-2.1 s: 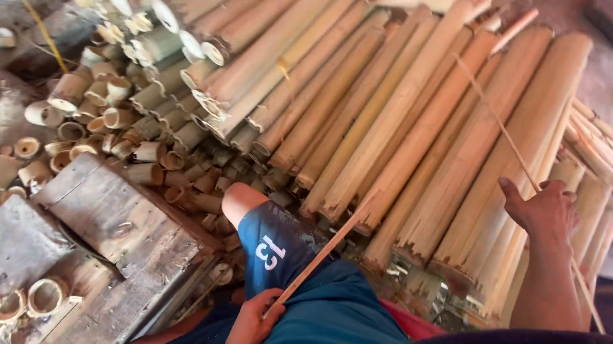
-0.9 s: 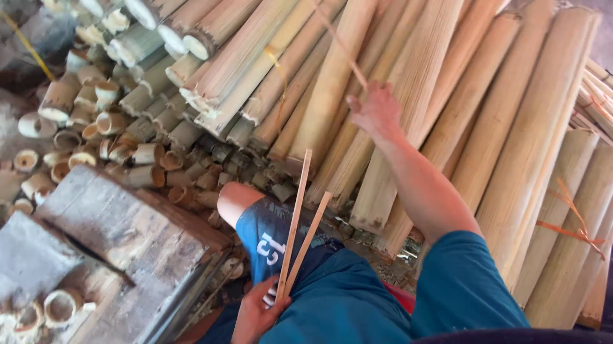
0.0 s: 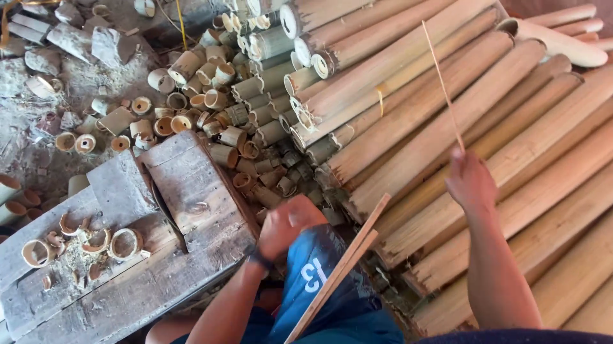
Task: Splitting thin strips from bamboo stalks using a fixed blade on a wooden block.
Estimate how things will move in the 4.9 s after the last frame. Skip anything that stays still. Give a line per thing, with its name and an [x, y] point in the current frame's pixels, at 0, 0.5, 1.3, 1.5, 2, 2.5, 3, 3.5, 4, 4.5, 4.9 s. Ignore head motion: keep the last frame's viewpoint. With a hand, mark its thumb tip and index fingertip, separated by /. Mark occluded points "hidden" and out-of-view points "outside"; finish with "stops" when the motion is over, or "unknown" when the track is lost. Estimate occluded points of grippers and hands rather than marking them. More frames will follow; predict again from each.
yellowish bamboo tube with dark streak: [400, 92] [397, 74] [337, 196] [330, 216] [329, 219] [330, 233] [364, 217] [336, 298] [340, 280] [351, 268] [343, 225]
thin narrow bamboo strip: [458, 137] [496, 182] [359, 225] [326, 207] [325, 207] [375, 281] [441, 318] [422, 334] stops
long flat bamboo strip: [340, 265] [340, 265] [340, 265] [340, 265] [340, 265] [340, 265] [340, 265] [323, 314] [334, 235] [345, 229] [353, 187]
left hand: [313, 221]/[297, 214] [316, 143]/[291, 124] [245, 314]/[218, 290] [227, 329]/[216, 311] [214, 330]/[215, 314] [237, 319]/[230, 293] [272, 308]/[254, 261] outside outside outside/[197, 343] [245, 284]/[224, 264]
right hand: [455, 151]/[462, 162] [509, 224]/[515, 209] [357, 217]/[345, 207] [316, 219]/[303, 212] [314, 219]/[306, 211] [379, 262]/[373, 257] [379, 320]/[378, 313] [328, 331]/[327, 328] [354, 257]/[350, 248] [366, 265]/[340, 234] [381, 223]/[357, 190]

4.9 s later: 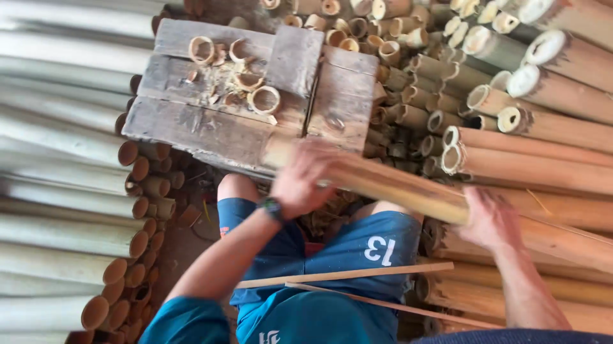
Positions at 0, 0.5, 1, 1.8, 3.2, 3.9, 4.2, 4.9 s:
yellowish bamboo tube with dark streak: [441, 203] [451, 150] [447, 144] [442, 133] [448, 203] [438, 210] [434, 219] [550, 226]
long flat bamboo strip: [436, 188] [437, 136] [437, 129] [433, 119] [443, 188] [426, 198] [427, 205] [543, 210]
left hand: [325, 182]/[331, 151] [364, 153]/[361, 113] [368, 147]/[371, 109] [358, 141]/[356, 100] [281, 145]/[277, 128] [282, 197]/[275, 190] [276, 195]/[272, 194] [302, 163]/[296, 154]
right hand: [455, 230]/[460, 188] [461, 178]/[467, 139] [460, 172]/[475, 137] [455, 162]/[463, 126] [443, 225]/[452, 186] [436, 205]/[438, 194] [425, 212]/[430, 198] [587, 221]/[571, 219]

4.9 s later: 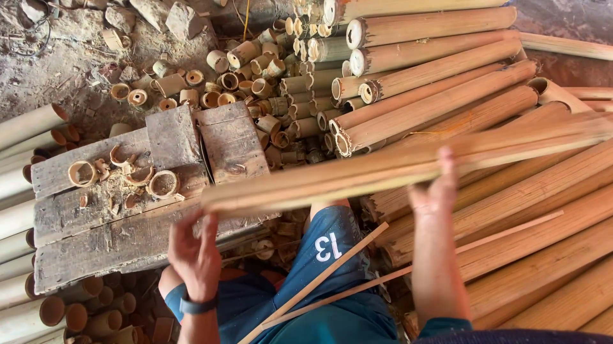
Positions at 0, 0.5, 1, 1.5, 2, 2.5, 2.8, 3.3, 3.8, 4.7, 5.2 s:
yellowish bamboo tube with dark streak: [417, 167] [314, 57] [300, 186] [334, 157] [315, 140] [311, 134] [310, 134] [308, 131] [314, 128] [411, 130] [587, 71]
long flat bamboo strip: [417, 155] [416, 130] [310, 178] [347, 143] [328, 125] [322, 120] [320, 123] [318, 120] [335, 113] [484, 231] [483, 247]
left hand: [207, 221]/[200, 216] [301, 176]/[278, 123] [261, 179]/[264, 176] [283, 187]/[269, 162] [277, 179]/[258, 150] [270, 165]/[252, 139] [274, 170]/[252, 143] [271, 171]/[252, 142] [269, 167]/[253, 136] [316, 232]/[307, 207] [427, 166]/[432, 141]
right hand: [444, 148]/[445, 149] [377, 139]/[372, 101] [331, 187]/[317, 167] [350, 171]/[335, 142] [336, 161]/[321, 131] [333, 156]/[324, 122] [335, 155]/[328, 120] [334, 150]/[332, 122] [335, 153]/[332, 121] [444, 217]/[461, 220] [463, 238]/[478, 246]

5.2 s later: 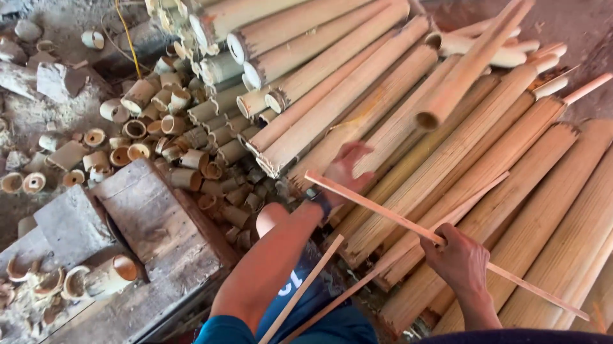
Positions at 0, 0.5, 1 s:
yellowish bamboo tube with dark streak: [474, 62] [497, 43] [497, 43]
long flat bamboo strip: [443, 243] [443, 248] [405, 221]
pale bamboo tube with jagged end: [388, 139] [394, 131] [364, 159]
left hand: [368, 177]/[365, 151] [338, 223]/[314, 190] [278, 244]/[268, 212]
right hand: [423, 239]/[439, 242] [415, 245]/[433, 245] [392, 229]/[389, 216]

